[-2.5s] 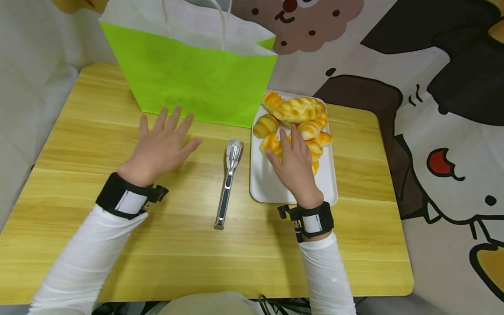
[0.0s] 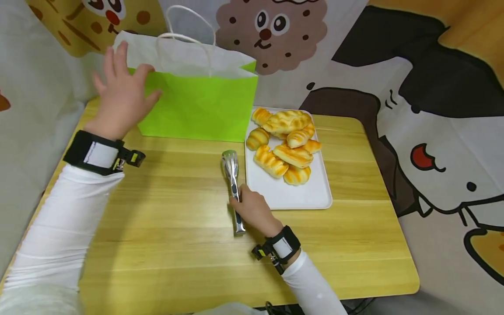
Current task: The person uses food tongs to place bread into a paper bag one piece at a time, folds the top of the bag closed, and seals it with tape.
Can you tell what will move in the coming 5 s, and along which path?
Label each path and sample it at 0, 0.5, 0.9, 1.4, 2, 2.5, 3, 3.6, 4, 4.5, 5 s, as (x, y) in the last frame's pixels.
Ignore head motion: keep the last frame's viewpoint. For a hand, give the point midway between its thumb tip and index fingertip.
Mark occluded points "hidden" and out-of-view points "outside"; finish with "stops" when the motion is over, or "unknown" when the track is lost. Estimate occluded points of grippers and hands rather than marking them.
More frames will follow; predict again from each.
green paper bag: (193, 92) (186, 98) (180, 117) (180, 119) (176, 111) (171, 99) (171, 102) (174, 107) (175, 113) (179, 111) (178, 109)
metal food tongs: hidden (248, 182) (279, 184) (302, 185) (305, 186) (314, 188) (328, 186) (331, 166) (328, 157) (323, 152) (324, 157)

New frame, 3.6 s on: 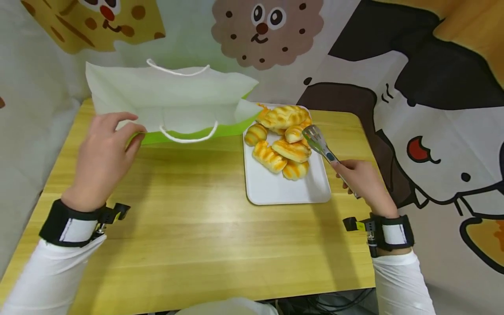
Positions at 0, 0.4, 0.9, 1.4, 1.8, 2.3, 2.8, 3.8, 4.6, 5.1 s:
metal food tongs: (331, 157) (328, 149) (322, 145) (324, 149) (332, 154) (348, 150) (345, 133) (283, 87) (238, 99) (232, 111)
long striped croissant bread: (296, 132) (296, 132) (296, 132) (296, 134) (301, 135) (316, 125) (309, 99) (227, 49) (188, 96) (197, 117)
left hand: (142, 136) (142, 141) (144, 139) (142, 133) (143, 126) (142, 124) (141, 124) (138, 128) (139, 136) (141, 140)
right hand: (337, 168) (334, 156) (330, 147) (331, 154) (339, 158) (359, 157) (358, 145) (316, 102) (262, 102) (252, 110)

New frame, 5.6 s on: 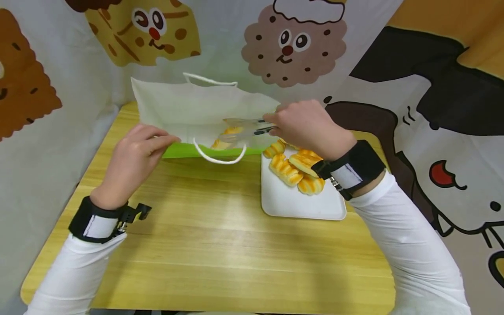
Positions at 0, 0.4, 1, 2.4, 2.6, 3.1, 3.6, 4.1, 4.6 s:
metal food tongs: (258, 128) (267, 120) (310, 126) (343, 176) (341, 177) (343, 178) (338, 176) (333, 173) (343, 172)
right hand: (273, 129) (285, 125) (336, 136) (362, 186) (363, 187) (366, 188) (358, 187) (351, 183) (363, 183)

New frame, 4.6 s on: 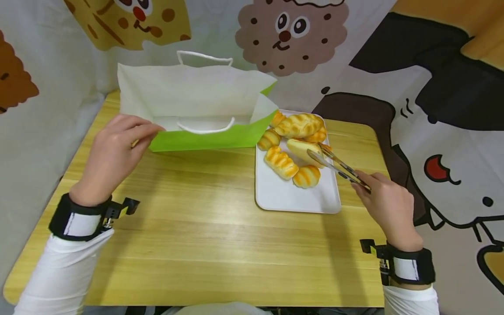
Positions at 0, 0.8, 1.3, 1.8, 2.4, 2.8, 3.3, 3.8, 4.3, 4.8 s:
metal food tongs: (340, 168) (377, 132) (333, 108) (278, 104) (247, 108) (239, 110) (242, 115) (247, 116) (281, 109) (332, 130)
thick toast slice bread: (306, 151) (326, 91) (269, 73) (232, 89) (208, 103) (207, 110) (207, 125) stops
right hand: (360, 179) (401, 149) (366, 124) (314, 120) (274, 117) (260, 115) (258, 124) (267, 124) (307, 125) (348, 147)

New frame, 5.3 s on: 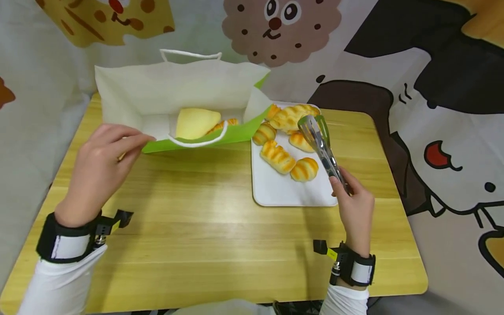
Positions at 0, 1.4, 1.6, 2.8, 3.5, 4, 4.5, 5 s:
metal food tongs: (325, 155) (334, 193) (334, 194) (341, 189) (369, 174) (361, 139) (324, 107) (282, 112)
small round striped bun: (304, 170) (304, 170) (304, 168) (311, 163) (333, 139) (319, 104) (269, 68) (225, 85)
right hand: (340, 171) (345, 210) (345, 213) (352, 206) (379, 191) (376, 160) (344, 133) (309, 135)

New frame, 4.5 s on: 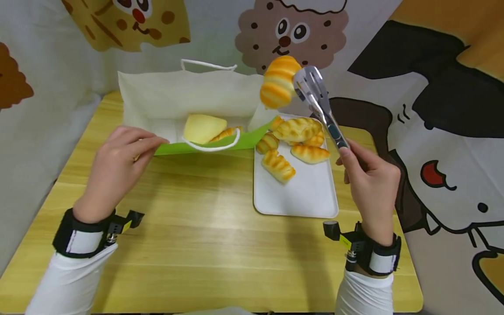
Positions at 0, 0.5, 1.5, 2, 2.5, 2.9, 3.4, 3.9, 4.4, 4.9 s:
metal food tongs: (328, 120) (289, 123) (244, 120) (237, 118) (247, 117) (276, 127) (338, 146) (341, 173) (320, 189) (314, 198)
small round striped bun: (280, 82) (240, 95) (211, 122) (206, 139) stops
right hand: (346, 145) (313, 145) (267, 132) (256, 130) (271, 129) (303, 144) (357, 164) (357, 190) (332, 202) (326, 210)

